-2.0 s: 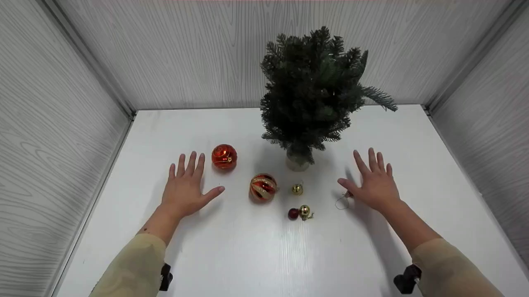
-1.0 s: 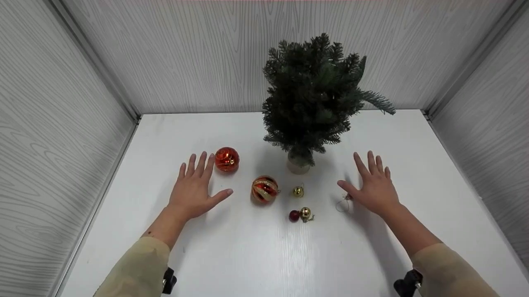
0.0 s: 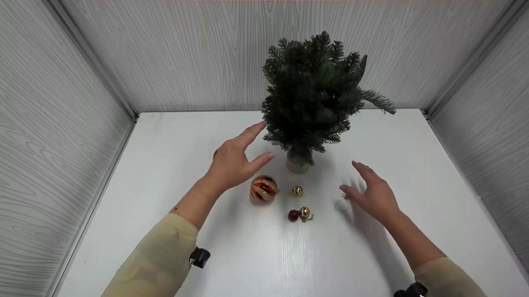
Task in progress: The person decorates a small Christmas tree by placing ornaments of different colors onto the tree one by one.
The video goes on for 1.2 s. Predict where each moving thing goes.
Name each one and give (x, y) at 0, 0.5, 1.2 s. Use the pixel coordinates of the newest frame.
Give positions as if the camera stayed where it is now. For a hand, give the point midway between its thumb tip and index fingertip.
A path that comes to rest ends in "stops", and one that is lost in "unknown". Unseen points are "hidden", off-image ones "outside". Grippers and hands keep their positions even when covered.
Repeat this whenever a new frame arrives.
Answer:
right hand: (343, 171) (345, 186) (344, 190)

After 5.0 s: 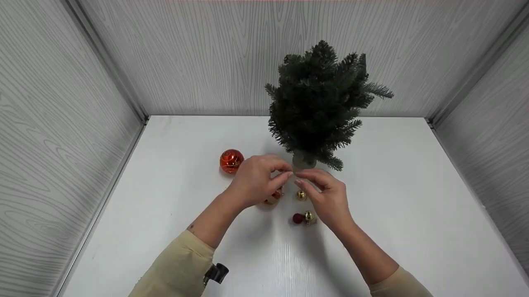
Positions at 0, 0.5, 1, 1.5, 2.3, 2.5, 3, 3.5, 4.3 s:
small red ball ornament: hidden (288, 186) (298, 182) (293, 175) (297, 169) (299, 172) (301, 174) (303, 177) (297, 174)
left hand: (289, 170) (288, 170) (287, 167) (289, 154) (290, 147) (290, 148) (290, 153) (291, 154) (278, 157)
right hand: (293, 175) (291, 174) (296, 169) (300, 159) (303, 152) (302, 154) (302, 158) (300, 163) (333, 162)

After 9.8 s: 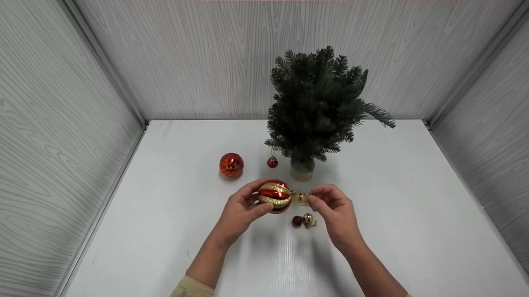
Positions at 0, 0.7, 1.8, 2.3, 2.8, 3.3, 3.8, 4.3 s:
red and gold striped ornament: (275, 196) (276, 197) (280, 200) (309, 215) (299, 214) (295, 213) (290, 205) (299, 197)
left hand: (268, 188) (269, 189) (271, 191) (274, 189) (293, 188) (301, 188) (295, 185) (299, 181)
right hand: (305, 192) (310, 186) (299, 185) (298, 187) (297, 186) (298, 185) (300, 188) (311, 181)

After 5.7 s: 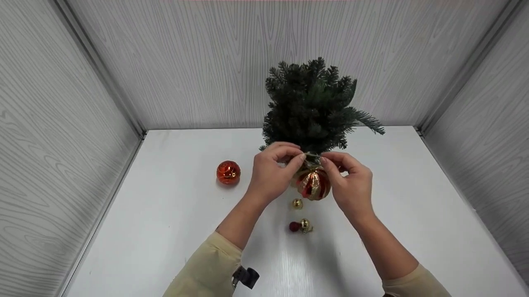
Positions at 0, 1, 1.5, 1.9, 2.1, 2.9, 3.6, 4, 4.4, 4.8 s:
red and gold striped ornament: (313, 183) (316, 176) (316, 178) (315, 182) (315, 184) (308, 193) stops
left hand: (301, 152) (300, 147) (299, 150) (298, 154) (298, 155) (299, 161) (299, 163) (293, 162) (272, 171) (254, 191)
right hand: (318, 154) (315, 147) (312, 151) (310, 154) (310, 156) (308, 164) (309, 165) (327, 152) (328, 143) (326, 144)

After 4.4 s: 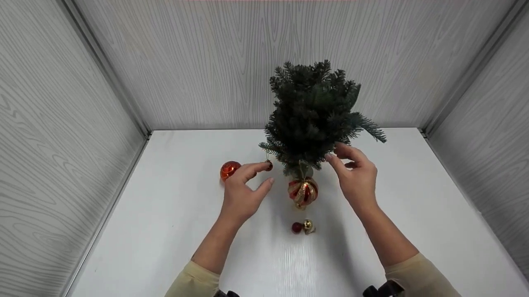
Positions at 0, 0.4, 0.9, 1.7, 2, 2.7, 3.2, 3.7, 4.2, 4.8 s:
large orange-red ball ornament: (230, 172) (230, 172) (230, 172) (234, 178) (234, 178) (231, 180) (233, 189) (245, 187) (278, 186) (305, 187)
left hand: (268, 168) (252, 186) (227, 169) (229, 174) (230, 174) (227, 175) (224, 184) (232, 181) (258, 179) (283, 178)
right hand: (327, 146) (326, 147) (324, 151) (324, 151) (324, 152) (322, 152) (324, 152) (324, 152) (326, 149) (326, 161)

